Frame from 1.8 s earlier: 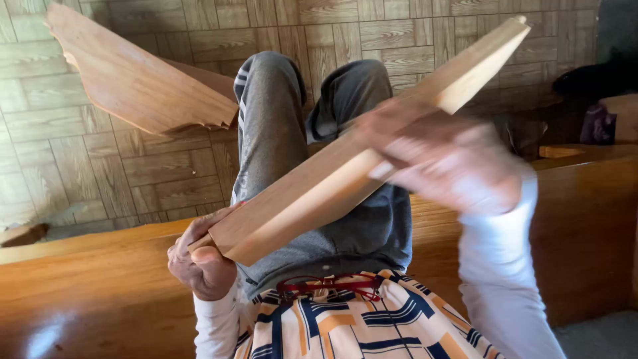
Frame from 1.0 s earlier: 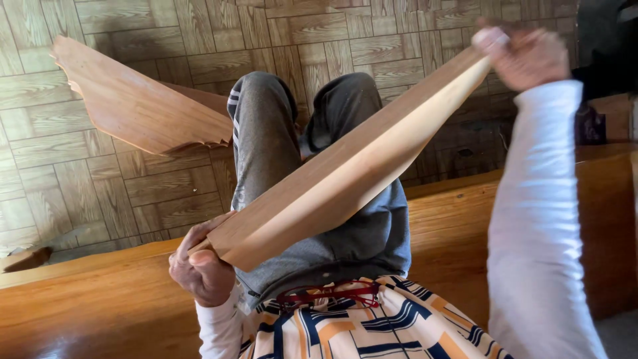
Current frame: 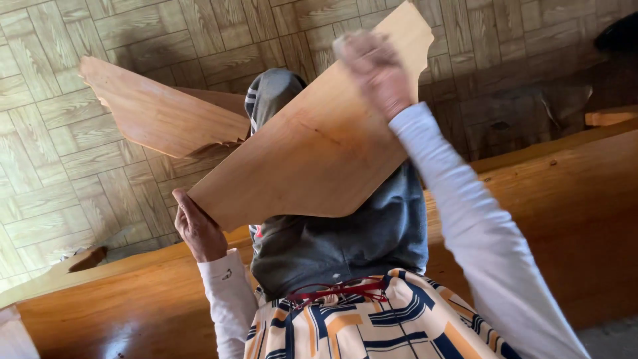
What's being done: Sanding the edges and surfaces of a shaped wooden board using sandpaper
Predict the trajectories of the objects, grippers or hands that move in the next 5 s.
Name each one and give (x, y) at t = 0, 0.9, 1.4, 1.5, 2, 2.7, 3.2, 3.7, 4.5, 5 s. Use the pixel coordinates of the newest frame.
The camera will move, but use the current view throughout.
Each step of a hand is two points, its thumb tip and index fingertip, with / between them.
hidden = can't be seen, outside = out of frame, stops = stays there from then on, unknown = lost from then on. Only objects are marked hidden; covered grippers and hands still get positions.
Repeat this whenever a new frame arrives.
folded brown sandpaper: (351, 50) (312, 107) (306, 88) (391, 23) (233, 219) (215, 206) (214, 206) (390, 42) (376, 42) (378, 39)
left hand: (177, 191)/(205, 200) (188, 220)/(187, 183) (214, 210)/(178, 182) (221, 200)/(177, 178) (170, 223)/(162, 185) (158, 230)/(163, 184) (164, 223)/(160, 186) (205, 195)/(176, 180) (294, 206)/(278, 184) (346, 222)/(340, 173)
right hand: (330, 89)/(312, 77) (326, 103)/(308, 100) (309, 100)/(299, 87) (385, 39)/(384, 17) (238, 232)/(216, 218) (214, 230)/(189, 210) (213, 222)/(188, 205) (377, 54)/(379, 26) (363, 54)/(367, 23) (366, 55)/(371, 22)

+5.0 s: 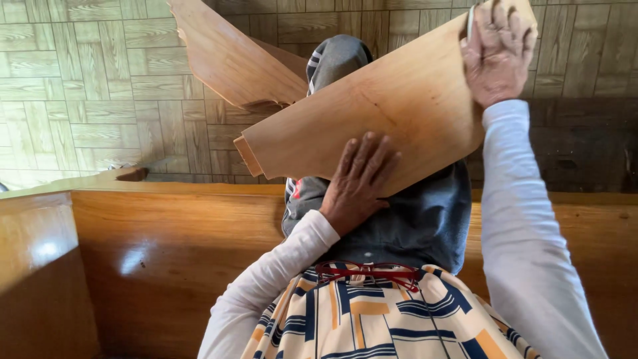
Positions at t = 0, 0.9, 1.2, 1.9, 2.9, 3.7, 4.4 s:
shaped light wooden board: (389, 112) (380, 111) (379, 110) (390, 106) (398, 94) (403, 87) (383, 102)
folded brown sandpaper: (482, 26) (484, 43) (412, 103) (387, 162) (378, 136) hidden hidden
left hand: (387, 206)/(400, 154) (394, 170)/(416, 151) (383, 172)/(406, 151) (340, 150)/(348, 120) (344, 147)/(355, 131) (377, 130)/(383, 94) (377, 117)/(338, 40)
right hand: (463, 41)/(481, 5) (489, 51)/(484, 26) (404, 115)/(398, 90) (374, 177)/(366, 158) (358, 156)/(351, 131) (580, 22)/outside (417, 109)/(368, 94)

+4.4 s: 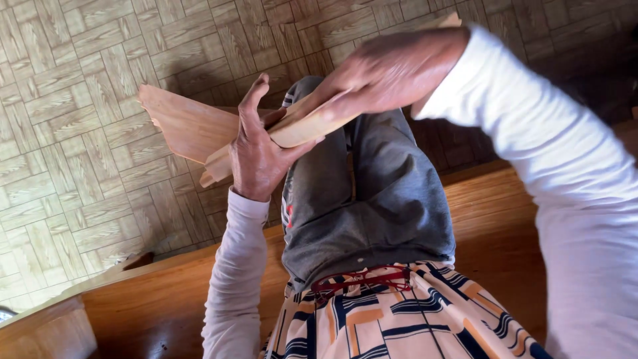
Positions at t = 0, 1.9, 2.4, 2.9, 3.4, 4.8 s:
shaped light wooden board: (319, 122) (320, 81) (325, 72) (348, 58) (306, 68) (320, 57)
folded brown sandpaper: hidden hidden (294, 69) (273, 122) (308, 26) (336, 32)
left hand: (320, 136)/(263, 86) (290, 112)/(245, 111) (294, 114)/(247, 116) (275, 120)/(242, 120) (265, 103)/(225, 113) (234, 73)/(219, 92)
right hand: (331, 117)/(298, 118) (296, 65)/(282, 73) (283, 105)/(267, 74) (258, 123)/(224, 108) (297, 37)/(293, 1) (342, 27)/(342, 22)

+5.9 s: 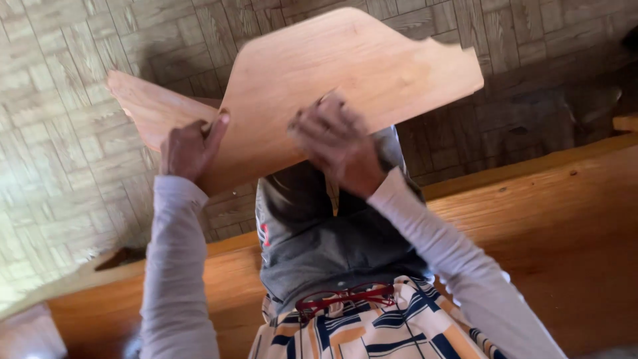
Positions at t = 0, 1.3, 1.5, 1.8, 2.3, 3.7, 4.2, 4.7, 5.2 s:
shaped light wooden board: (324, 90) (315, 96) (313, 94) (312, 97) (303, 95) (317, 88) (316, 92) (312, 92) (311, 96)
folded brown sandpaper: (319, 120) (378, 86) (328, 88) (333, 70) (306, 68) (215, 154) (213, 149) (206, 155) (271, 112)
left hand: (229, 116)/(208, 128) (229, 109)/(210, 131) (230, 110)/(211, 133) (231, 110)/(213, 128) (237, 109)/(214, 129) (143, 158)/(195, 132) (142, 166)/(198, 131) (145, 170)/(197, 133) (227, 161)/(219, 147)
right hand: (312, 160)/(299, 123) (367, 91)/(368, 74) (320, 103)/(310, 79) (328, 83)/(321, 54) (298, 85)/(294, 54) (213, 190)/(191, 164) (205, 192)/(180, 161) (202, 192)/(180, 171) (267, 146)/(252, 114)

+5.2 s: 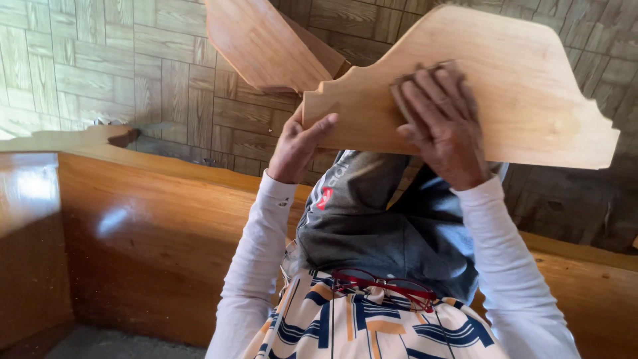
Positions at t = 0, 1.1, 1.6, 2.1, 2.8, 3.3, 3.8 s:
shaped light wooden board: (469, 95) (477, 133) (443, 154) (445, 144) (459, 150) (472, 155) (461, 169)
folded brown sandpaper: (424, 92) (429, 115) (492, 103) (496, 101) (464, 129) (463, 127) (523, 114)
left hand: (338, 115)/(330, 94) (386, 187)/(365, 129) (391, 191)/(377, 129) (388, 195)/(374, 131) (394, 209)/(384, 146) (393, 208)/(381, 147) (392, 214)/(382, 157)
right hand: (395, 124)/(401, 84) (396, 135)/(378, 130) (473, 122)/(425, 112) (476, 120)/(453, 114) (446, 154)/(409, 140) (427, 157)/(407, 144) (475, 139)/(443, 127)

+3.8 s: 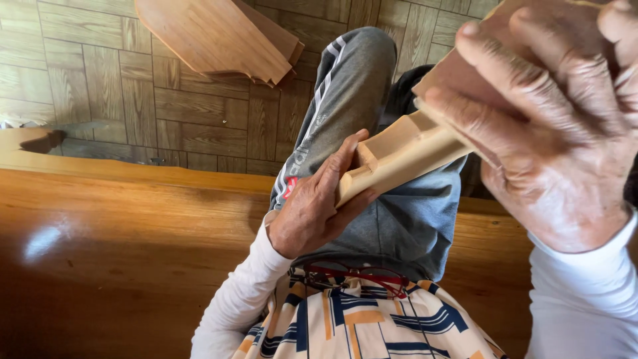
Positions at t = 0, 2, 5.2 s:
shaped light wooden board: (439, 140) (460, 131) (426, 101)
folded brown sandpaper: (508, 70) (439, 102) hidden
left hand: (372, 194)/(357, 134) (373, 211)/(363, 163) (311, 157)/(299, 122)
right hand: (459, 102)/(425, 92) (410, 119)/(389, 131) (424, 34)/(403, 18)

